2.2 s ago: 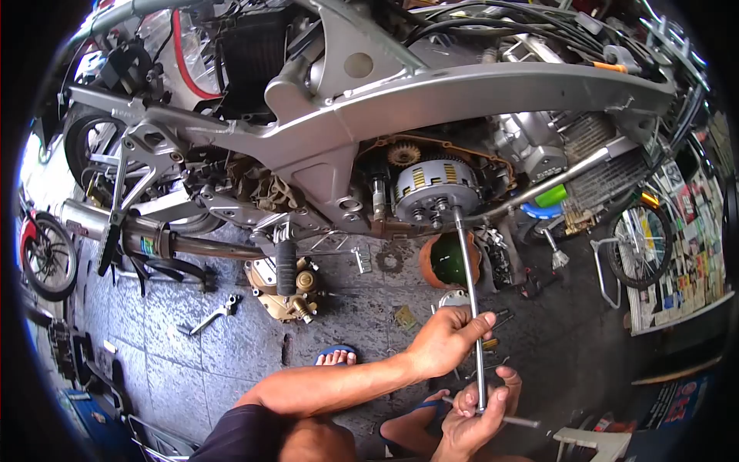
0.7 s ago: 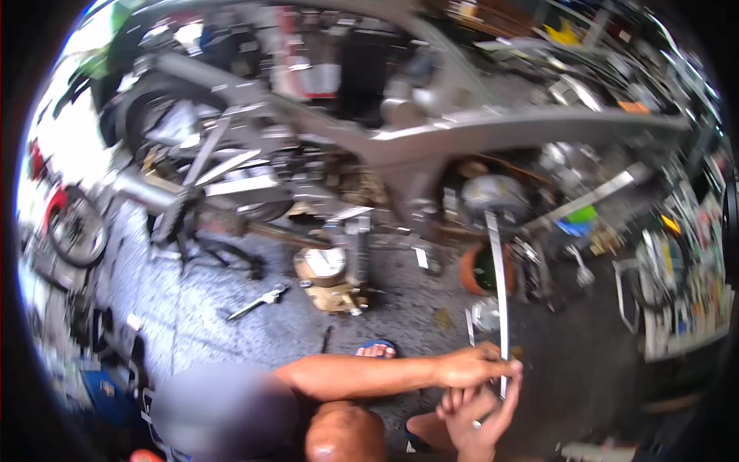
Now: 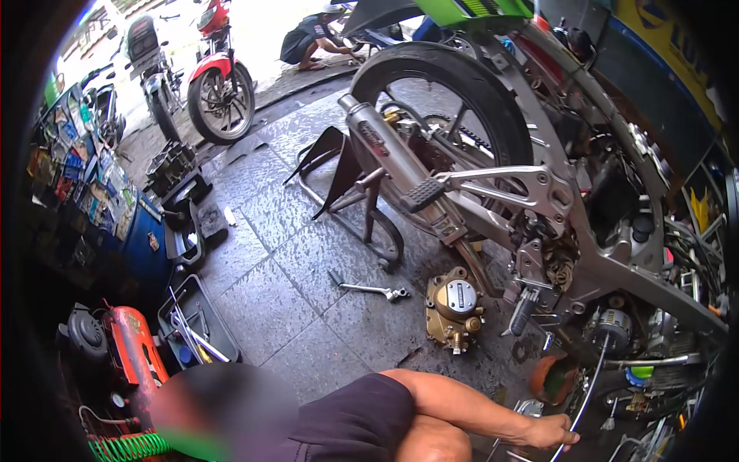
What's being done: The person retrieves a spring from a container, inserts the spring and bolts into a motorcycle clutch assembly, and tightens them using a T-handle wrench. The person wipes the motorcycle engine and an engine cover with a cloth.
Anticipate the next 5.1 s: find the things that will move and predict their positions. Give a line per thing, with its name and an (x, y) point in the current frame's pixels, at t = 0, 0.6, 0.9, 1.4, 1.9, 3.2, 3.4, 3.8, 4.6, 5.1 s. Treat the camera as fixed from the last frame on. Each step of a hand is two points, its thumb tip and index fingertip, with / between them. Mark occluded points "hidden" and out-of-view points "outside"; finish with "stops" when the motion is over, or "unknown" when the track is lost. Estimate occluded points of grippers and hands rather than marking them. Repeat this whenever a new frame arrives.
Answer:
left hand: (574, 438)/(556, 447) (584, 422)/(568, 436) (572, 443)/(554, 454) (585, 429)/(567, 441) (585, 425)/(565, 438) (585, 423)/(568, 437) (582, 419)/(564, 432) (586, 413)/(568, 427) (577, 435)/(558, 447) (575, 434)/(555, 444)
right hand: outside/(531, 456) (534, 458)/(538, 457) outside/(572, 459) outside/(534, 449) outside/(533, 442) outside/(544, 454) outside/(570, 457) outside/(559, 460) outside (557, 461)/outside

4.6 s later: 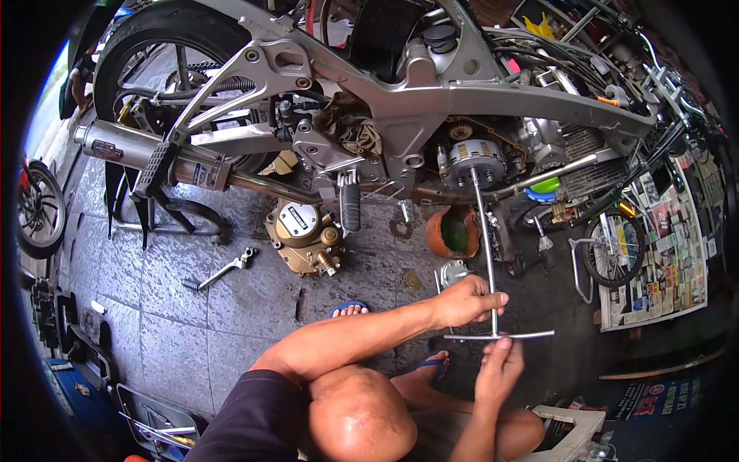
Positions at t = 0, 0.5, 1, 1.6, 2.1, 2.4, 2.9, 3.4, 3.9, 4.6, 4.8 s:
steel T-handle wrench: (488, 254) (486, 254) (486, 253) (486, 253) (489, 251) (489, 254) (499, 263) stops
left hand: (509, 297)/(498, 317) (507, 294)/(493, 313) (506, 290)/(493, 309) (505, 288)/(491, 306) (508, 281)/(495, 300) (503, 266)/(494, 288) (509, 261)/(500, 288) (517, 306)/(507, 327) (520, 295)/(510, 317) (515, 308)/(504, 329) (520, 301)/(508, 324)
right hand: (516, 334)/(495, 343) (511, 326)/(491, 345) (493, 328)/(480, 349) (498, 335)/(481, 346) (507, 331)/(527, 324) (471, 316)/(502, 295) (496, 320)/(498, 312) (494, 366)/(467, 348) (484, 362)/(487, 339) (527, 350)/(491, 342) (475, 352)/(472, 339)

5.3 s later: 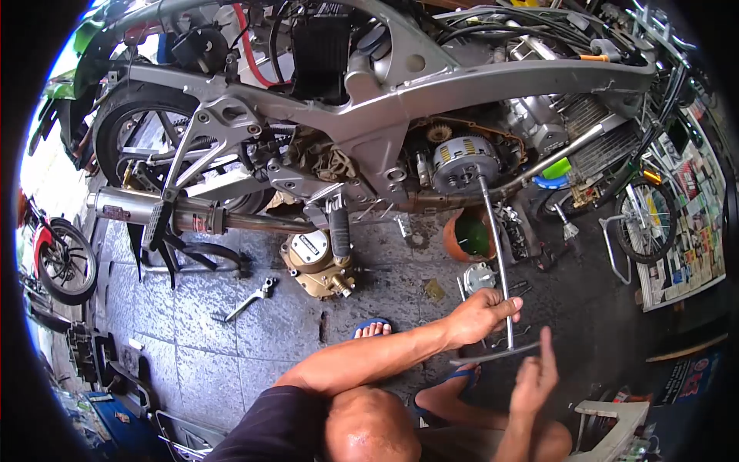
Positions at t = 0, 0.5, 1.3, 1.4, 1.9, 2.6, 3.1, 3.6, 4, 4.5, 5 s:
steel T-handle wrench: (501, 261) (505, 263) (500, 265) (498, 262) (502, 262) (499, 260) (507, 263) (503, 264) (500, 258) (502, 258) (483, 260)
left hand: (521, 302)/(513, 326) (525, 304)/(517, 326) (520, 301)/(510, 324) (518, 299)/(506, 322) (522, 286)/(513, 310) (516, 276)/(511, 296) (531, 302)/(521, 326) (523, 292)/(515, 315) (522, 288)/(514, 308) (523, 287)/(519, 306) (491, 252)/(493, 283)
right hand: (533, 360)/(540, 333) (480, 355)/(466, 357) (492, 378)/(494, 351) (534, 359)/(541, 329) (468, 378)/(467, 354) (495, 345)/(490, 345) (513, 357)/(501, 350) (525, 339)/(502, 355) (520, 332)/(501, 349) (511, 320)/(519, 309) (494, 330)/(492, 326)

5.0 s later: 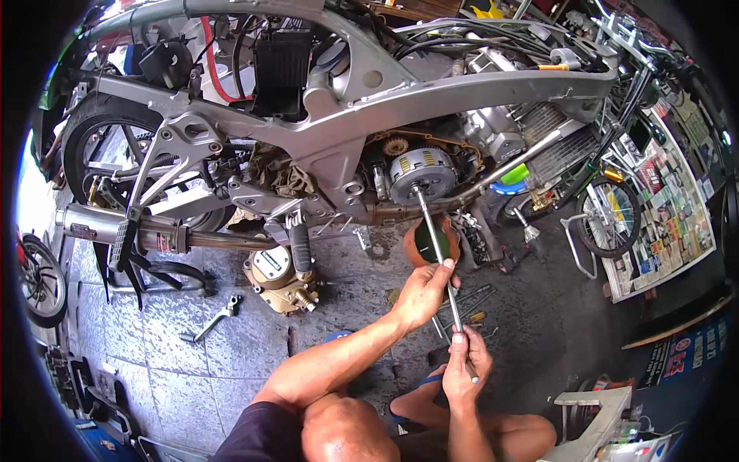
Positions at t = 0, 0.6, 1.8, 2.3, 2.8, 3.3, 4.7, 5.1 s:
left hand: (451, 260)/(455, 289) (473, 324)/(471, 348) (475, 322)/(466, 344) (467, 310)/(459, 331) (467, 294)/(463, 320) (471, 306)/(461, 331) (464, 285)/(457, 308) (475, 312)/(467, 329)
right hand: (460, 335)/(458, 330) (476, 329)/(447, 348) (494, 365)/(490, 346) (449, 393)/(455, 363) (453, 369)/(466, 349) (443, 395)/(445, 364) (481, 363)/(463, 365) (498, 357)/(456, 354)

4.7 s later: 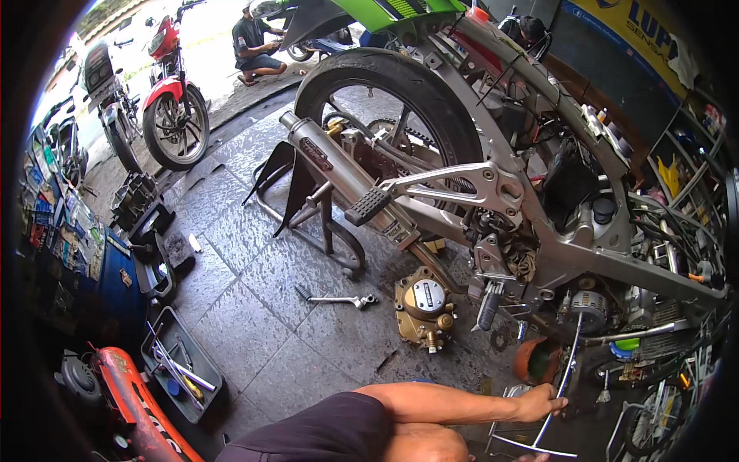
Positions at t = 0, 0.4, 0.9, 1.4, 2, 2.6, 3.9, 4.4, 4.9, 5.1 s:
steel T-handle wrench: (566, 378) (567, 376) (569, 377) (569, 379) (569, 379) (568, 381) (570, 374) (561, 383) (563, 382) (557, 391)
left hand: (568, 400)/(550, 413) (559, 422)/(544, 431) (564, 421)/(547, 430) (564, 418)/(549, 428) (562, 415)/(549, 424) (568, 410)/(553, 421) (568, 403)/(554, 413) (569, 402)/(555, 412) (571, 394)/(555, 409) (568, 388)/(553, 401)
right hand: (549, 453)/(534, 450) (563, 453)/(545, 438) (559, 447)/(528, 453) (544, 446)/(527, 453) (539, 447)/(520, 449) (537, 445)/(525, 446) (548, 443)/(531, 445) (548, 444)/(534, 445) (549, 428)/(543, 420) outside

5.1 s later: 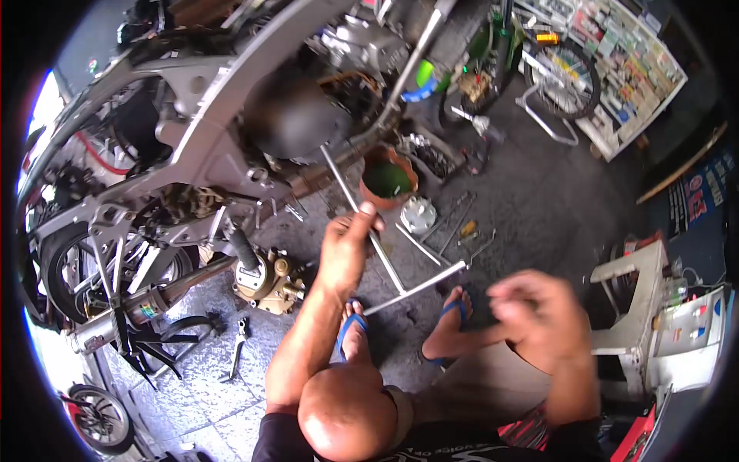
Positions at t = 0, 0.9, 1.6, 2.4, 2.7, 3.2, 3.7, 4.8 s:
steel T-handle wrench: (365, 222) (407, 285) (398, 299) (408, 289) stops
dirty beige cloth rag: (191, 208) (191, 208) (191, 208) (183, 236) (350, 348) (440, 214) (397, 119) (375, 103)
left hand: (370, 205)/(380, 229) (412, 298)/(410, 295) (392, 284)/(388, 279) (184, 276)/(173, 260) (290, 295)/(269, 248) (439, 242)/(446, 230) (389, 125)/(398, 117) (357, 102)/(382, 97)
right hand: (500, 304)/(502, 298) (441, 322)/(455, 284) (480, 291)/(488, 294) (287, 267)/(277, 217) (284, 306)/(289, 278) (454, 150)/(444, 160) (375, 95)/(369, 88) (429, 276)/(438, 276)

